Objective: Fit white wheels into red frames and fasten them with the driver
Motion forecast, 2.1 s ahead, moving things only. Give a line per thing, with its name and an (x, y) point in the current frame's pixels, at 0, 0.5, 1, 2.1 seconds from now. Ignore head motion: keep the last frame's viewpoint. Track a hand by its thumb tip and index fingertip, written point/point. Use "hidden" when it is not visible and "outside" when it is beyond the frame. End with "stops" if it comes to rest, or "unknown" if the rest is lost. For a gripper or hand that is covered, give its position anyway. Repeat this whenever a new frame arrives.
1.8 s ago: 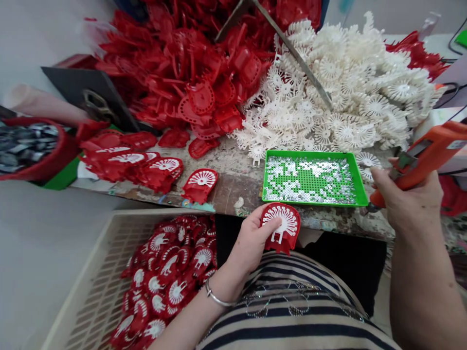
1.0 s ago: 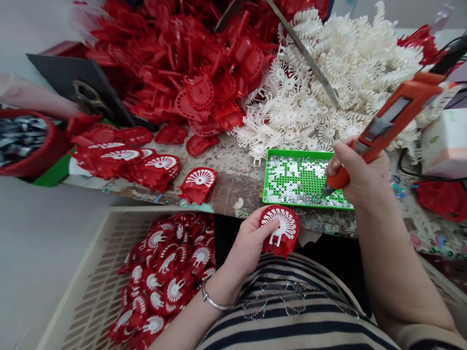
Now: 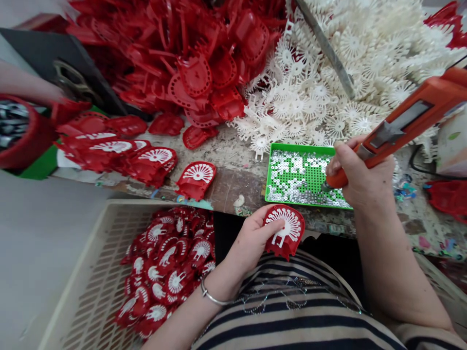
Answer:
orange electric screwdriver: (397, 127) (405, 119) hidden hidden
red frame with white wheel: (285, 230) (285, 232) (295, 233) (296, 243)
left hand: (288, 220)/(285, 211) (290, 221)/(287, 213) (298, 219)/(297, 212) (299, 228)/(298, 223)

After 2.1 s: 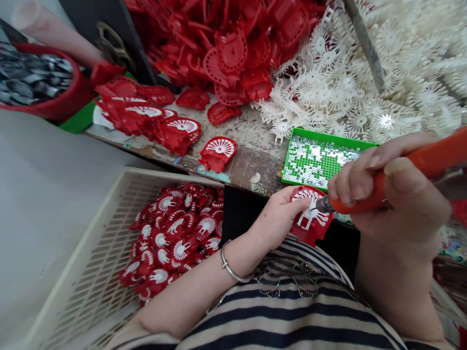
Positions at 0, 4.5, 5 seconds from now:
orange electric screwdriver: (422, 164) hidden (450, 201)
red frame with white wheel: (218, 153) (259, 176) (268, 182)
left hand: (317, 199)/(315, 198) (265, 174)/(253, 158) (265, 173)/(264, 166)

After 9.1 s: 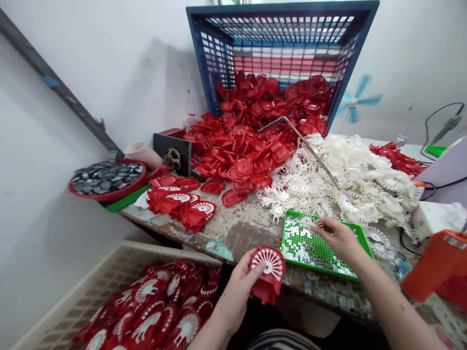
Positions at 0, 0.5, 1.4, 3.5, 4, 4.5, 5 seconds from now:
orange electric screwdriver: (434, 264) (434, 264) (434, 264) (422, 263) (422, 259) (401, 257) (357, 210)
red frame with white wheel: (266, 272) (284, 280) (285, 284) (288, 284) (288, 281) (290, 285) (294, 286)
white pronged wheel: hidden (286, 269) (286, 273) (288, 276) (290, 273) (291, 278) (295, 280)
left hand: (266, 258)/(267, 251) (288, 266)/(286, 254) (279, 262)/(280, 261) (286, 270)/(284, 261) (287, 268)/(285, 261) (289, 272)/(287, 264) (293, 272)/(292, 265)
right hand: (312, 224)/(314, 228) (304, 264)/(289, 266) (289, 290)/(290, 260) (398, 257)/(430, 247) (387, 250)/(403, 250) (377, 241)/(394, 241) (328, 214)/(335, 219)

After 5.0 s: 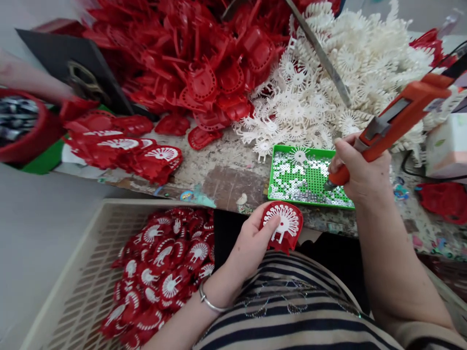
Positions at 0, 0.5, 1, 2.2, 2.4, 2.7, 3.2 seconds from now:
orange electric screwdriver: (390, 124) (386, 126) (392, 122) (390, 180) (383, 183) (377, 182) (364, 187)
red frame with white wheel: (282, 226) (284, 224) (285, 225) (293, 234) (293, 234) (292, 234) (294, 244)
white pronged wheel: (283, 220) (286, 219) (287, 219) (293, 227) (292, 226) (292, 227) (293, 236)
left hand: (280, 214)/(281, 205) (283, 212)/(284, 206) (284, 212)/(284, 205) (293, 218)/(297, 212) (293, 219)/(297, 213) (293, 220)/(296, 215) (293, 227)/(296, 227)
right hand: (332, 141)/(342, 148) (335, 140)/(341, 148) (340, 137)/(348, 145) (330, 180)/(352, 190) (319, 187)/(341, 192) (311, 184)/(335, 191) (296, 204)/(315, 208)

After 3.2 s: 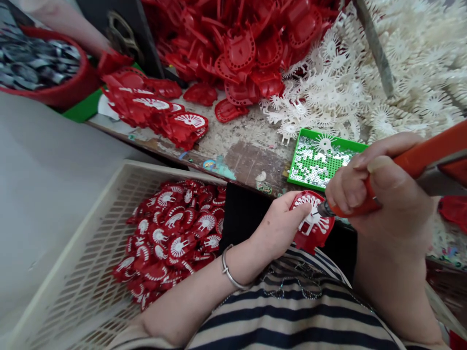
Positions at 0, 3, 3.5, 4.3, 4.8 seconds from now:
orange electric screwdriver: (416, 163) hidden outside stops
red plastic frame: hidden (288, 150) (279, 160) (282, 185) (293, 186)
white spoked wheel: hidden hidden hidden (357, 127) (296, 174)
left hand: (315, 205)/(318, 206) (262, 137)/(275, 124) unknown
right hand: (360, 159)/(373, 168) (289, 151)/(287, 133) (283, 181)/(277, 160) (349, 127)/(365, 121) (296, 176)/(297, 156)

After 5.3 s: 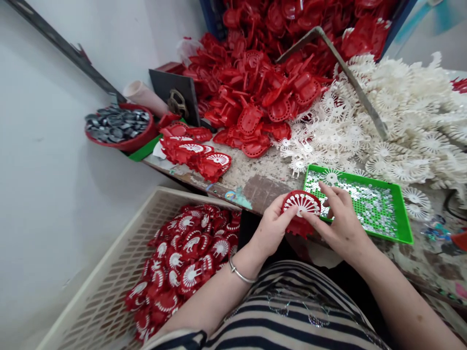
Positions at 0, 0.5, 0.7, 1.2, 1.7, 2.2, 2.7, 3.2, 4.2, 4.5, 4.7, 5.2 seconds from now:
red plastic frame: (301, 213) (280, 203) (253, 190) (246, 184) (246, 182) (242, 186) stops
white spoked wheel: (301, 204) (281, 197) (254, 184) (247, 181) stops
red plastic frame: hidden hidden hidden (256, 146) (287, 126) (296, 183) (299, 199) (293, 208) (291, 209) (290, 209) (289, 207) (286, 209)
white spoked wheel: hidden hidden hidden hidden hidden hidden (381, 164) (381, 156) (291, 195) (290, 197) (289, 199) (287, 201)
left hand: (299, 205)/(301, 196) (274, 195)/(274, 184) (247, 181)/(248, 172) (236, 178)/(236, 170) (237, 180)/(240, 171) (279, 172)/(299, 180) (296, 189)/(293, 185) (291, 200)/(291, 194) (276, 190)/(295, 191) (277, 189)/(292, 191) (288, 196)/(288, 192) (287, 202)/(285, 189)
right hand: (303, 211)/(313, 184) (303, 205)/(298, 199) (289, 187)/(286, 185) (258, 147)/(265, 136) (287, 126)/(295, 125) (304, 196)/(294, 195) (373, 163)/(371, 164) (384, 158)/(384, 158) (295, 198)/(291, 183) (291, 201)/(288, 185) (289, 203)/(293, 183) (290, 205)/(291, 193)

